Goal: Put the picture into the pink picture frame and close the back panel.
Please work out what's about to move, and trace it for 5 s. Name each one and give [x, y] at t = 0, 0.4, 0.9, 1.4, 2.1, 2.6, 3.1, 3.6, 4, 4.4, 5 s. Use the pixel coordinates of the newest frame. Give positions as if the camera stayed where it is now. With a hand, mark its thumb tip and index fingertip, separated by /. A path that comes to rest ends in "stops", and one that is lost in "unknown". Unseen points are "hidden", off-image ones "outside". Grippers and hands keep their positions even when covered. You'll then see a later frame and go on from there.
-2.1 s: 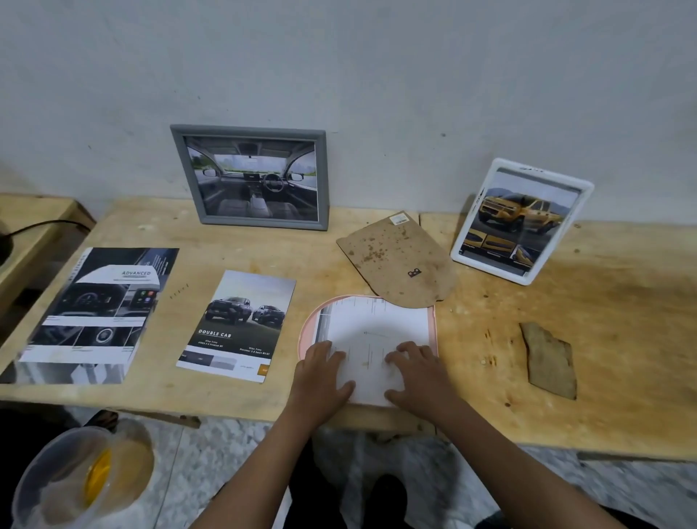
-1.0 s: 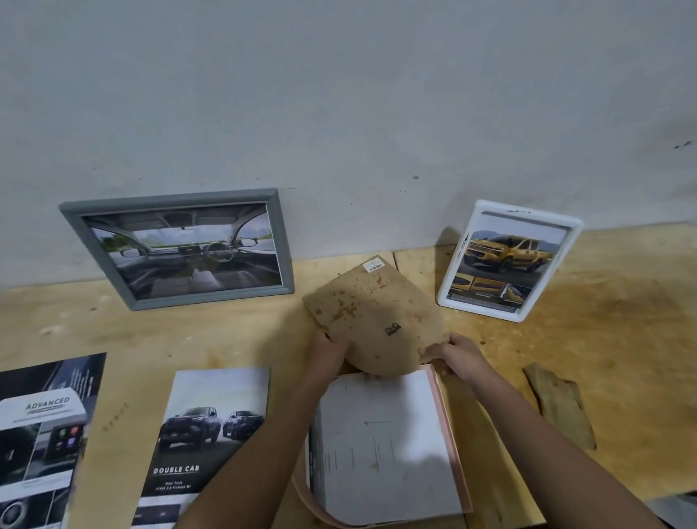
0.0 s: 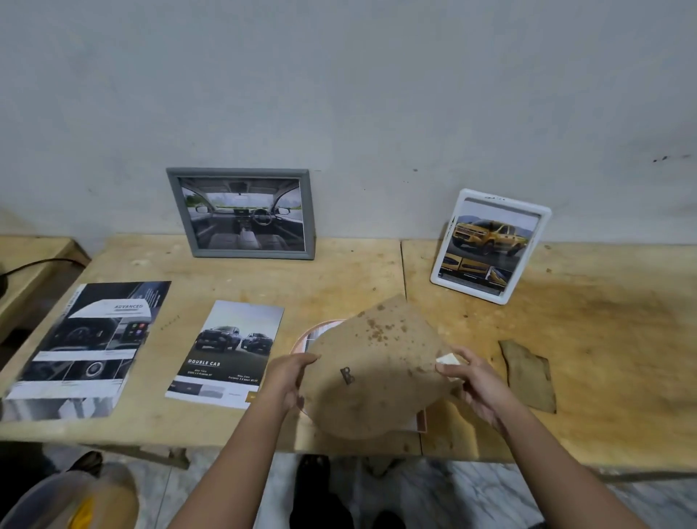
pink arched picture frame: [357, 376] [357, 376] [357, 376] [357, 376] [357, 376] [357, 376] [357, 376] [357, 376] [357, 371] [362, 348] [388, 335]
brown arched back panel: [376, 369] [374, 362] [359, 372] [356, 373] [355, 372] [356, 371] [354, 373] [357, 370] [358, 370] [363, 347] hidden
left hand: [318, 358]/[318, 361] [308, 369]/[306, 364] [296, 383]/[296, 378] [308, 383]/[301, 389] [342, 400]/[325, 350] [346, 405]/[327, 352] [339, 408]/[337, 335] [336, 392]/[323, 353] [295, 378]/[290, 376] [298, 360]/[298, 364] [307, 340]/[315, 329]
right hand: [433, 370]/[439, 347] [416, 390]/[431, 380] [409, 395]/[424, 387] [397, 399]/[418, 373] [392, 423]/[384, 355] [398, 392]/[383, 344] [397, 384]/[372, 331] [393, 404]/[389, 343] [404, 379]/[415, 370] [411, 365]/[421, 351] [460, 346]/[451, 337]

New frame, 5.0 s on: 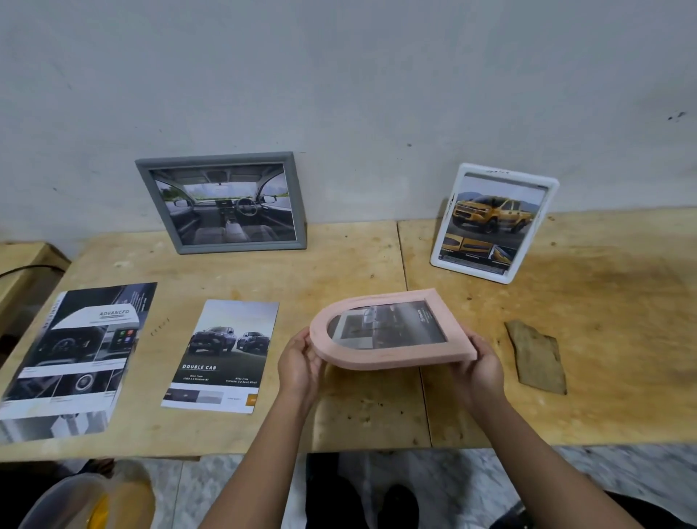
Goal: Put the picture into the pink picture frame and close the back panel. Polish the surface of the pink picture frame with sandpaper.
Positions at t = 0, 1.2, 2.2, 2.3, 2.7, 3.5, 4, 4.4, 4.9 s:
pink arched picture frame: [390, 328] [372, 337] [372, 337] [373, 337] [372, 337] [371, 344] stops
brown piece of sandpaper: [537, 357] [532, 347] [527, 349] [525, 347] [499, 332] [387, 323] [399, 345] [408, 348] [395, 341]
left hand: [305, 339]/[313, 326] [313, 371]/[303, 348] [313, 372]/[308, 353] [313, 372]/[307, 352] [318, 376]/[311, 356] [363, 338]/[371, 329] [356, 330]/[391, 335] [398, 343]/[406, 338] [385, 340]/[390, 334]
right hand: [467, 335]/[456, 326] [528, 369]/[553, 362] [527, 361]/[553, 386] [517, 361]/[525, 372] [497, 338]/[499, 329] [418, 317]/[412, 318] [407, 336]/[404, 342] [416, 329]/[405, 330] [413, 347]/[418, 349]

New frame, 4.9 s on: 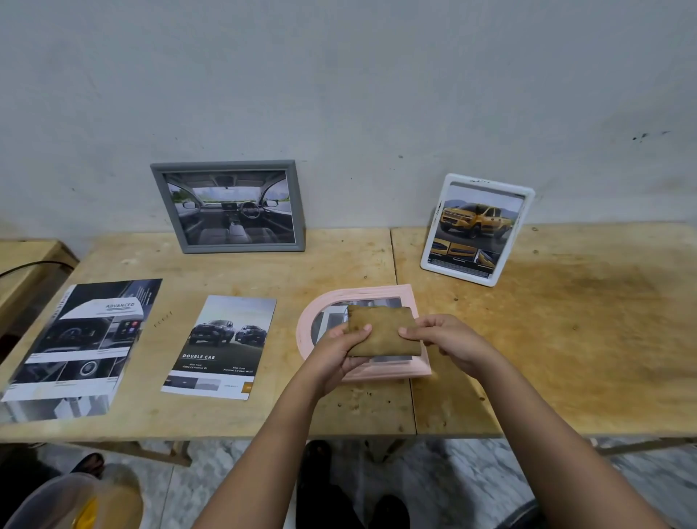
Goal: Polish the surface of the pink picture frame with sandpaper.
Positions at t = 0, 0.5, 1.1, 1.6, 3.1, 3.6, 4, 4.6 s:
brown piece of sandpaper: [382, 330] [379, 338] [385, 303] [390, 290] [294, 341] [299, 351] [307, 361] [378, 368]
left hand: [372, 326]/[377, 322] [362, 332]/[365, 324] [299, 345]/[293, 340] [308, 361]/[301, 345] [308, 362]/[301, 357] [283, 349]/[288, 339] [302, 330]/[299, 322] [302, 331]/[301, 322]
right hand: [397, 333]/[403, 336] [381, 341]/[374, 336] [383, 295]/[380, 290] [385, 297]/[394, 282] [307, 338]/[297, 335] [314, 351]/[302, 345] [319, 365]/[307, 361] [398, 380]/[380, 368]

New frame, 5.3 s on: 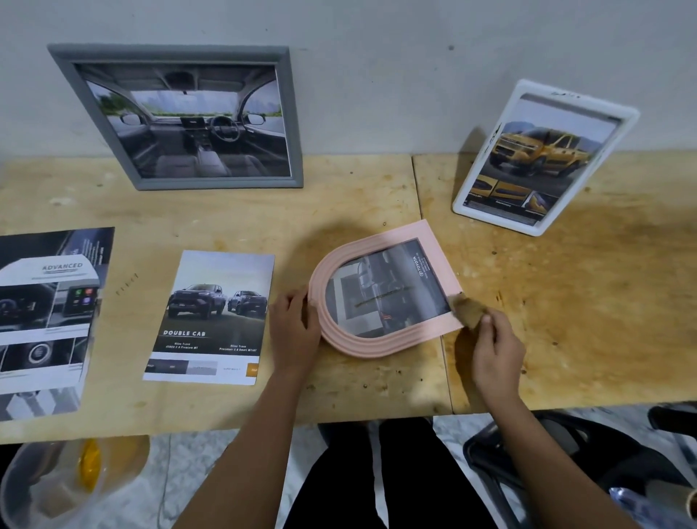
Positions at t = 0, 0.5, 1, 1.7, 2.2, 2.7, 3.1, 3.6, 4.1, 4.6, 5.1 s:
brown piece of sandpaper: [468, 312] [448, 294] [427, 256] [392, 274] [369, 288] [371, 289] [373, 301] [389, 313] [412, 239] [370, 277] [394, 302]
left hand: [310, 302]/[309, 291] [315, 302]/[304, 283] [314, 301]/[305, 283] [315, 301]/[306, 284] [315, 301]/[305, 284] [315, 301]/[306, 284] [315, 301]/[306, 284] [310, 301]/[303, 284] [354, 299]/[308, 277] stops
right hand: [487, 318]/[474, 312] [448, 311]/[449, 292] [428, 271]/[426, 253] [382, 283]/[382, 265] [363, 308]/[351, 288] [356, 307]/[344, 284] [374, 318]/[346, 313] [392, 317]/[374, 321] [431, 231]/[418, 237] [369, 277]/[356, 267] [399, 298]/[393, 309]

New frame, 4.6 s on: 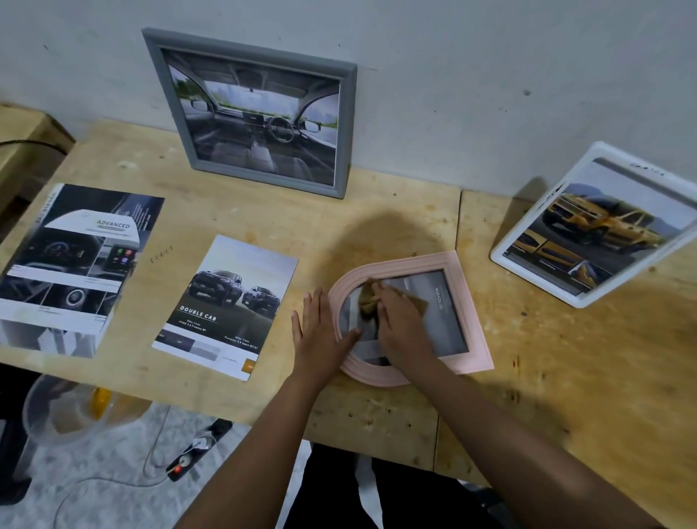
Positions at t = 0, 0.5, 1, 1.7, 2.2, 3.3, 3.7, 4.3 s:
pink arched picture frame: [405, 319] [406, 320] [402, 318] [393, 316] [389, 284] [417, 221] [421, 193] [426, 176]
brown piece of sandpaper: [387, 302] [405, 336] [473, 362] [453, 316] [495, 331] [492, 341] stops
left hand: [358, 324]/[321, 287] [357, 321]/[321, 285] [349, 316]/[321, 287] [343, 323]/[325, 294] [334, 243]/[339, 250] [421, 116]/[417, 118] [416, 98]/[414, 91] [410, 87]/[414, 69]
right hand: [382, 306]/[372, 292] [406, 337]/[398, 344] [488, 347]/[473, 354] [465, 329]/[452, 309] [521, 336]/[504, 323] [463, 252]/[474, 242] [465, 216]/[472, 215] [465, 199]/[471, 194]

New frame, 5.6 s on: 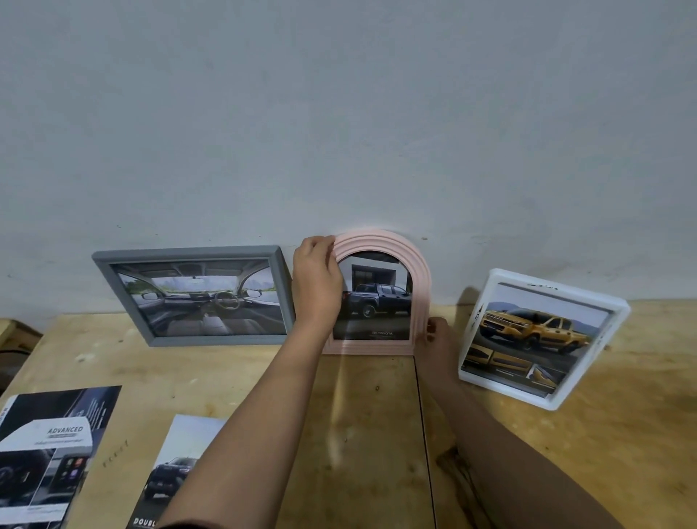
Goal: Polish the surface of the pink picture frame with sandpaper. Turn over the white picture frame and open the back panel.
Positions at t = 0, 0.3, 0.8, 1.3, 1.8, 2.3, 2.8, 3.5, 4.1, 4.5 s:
white rectangular picture frame: [539, 339] [539, 339] [533, 341] [525, 353] [403, 431] [347, 490] [345, 501] [346, 500] [345, 517] [345, 510]
left hand: [329, 251]/[332, 237] [401, 248]/[407, 235] [494, 263]/[492, 283] [479, 278]/[481, 276] [322, 373]/[329, 357] [265, 432]/[276, 420] [287, 462]/[281, 428] outside/[271, 518] stops
right hand: [418, 333]/[420, 322] [443, 384]/[443, 372] [560, 417]/[570, 400] [550, 425]/[549, 420] [487, 485]/[483, 484] outside outside [298, 517]/[278, 432] [289, 514]/[280, 437] [272, 504]/[275, 442]

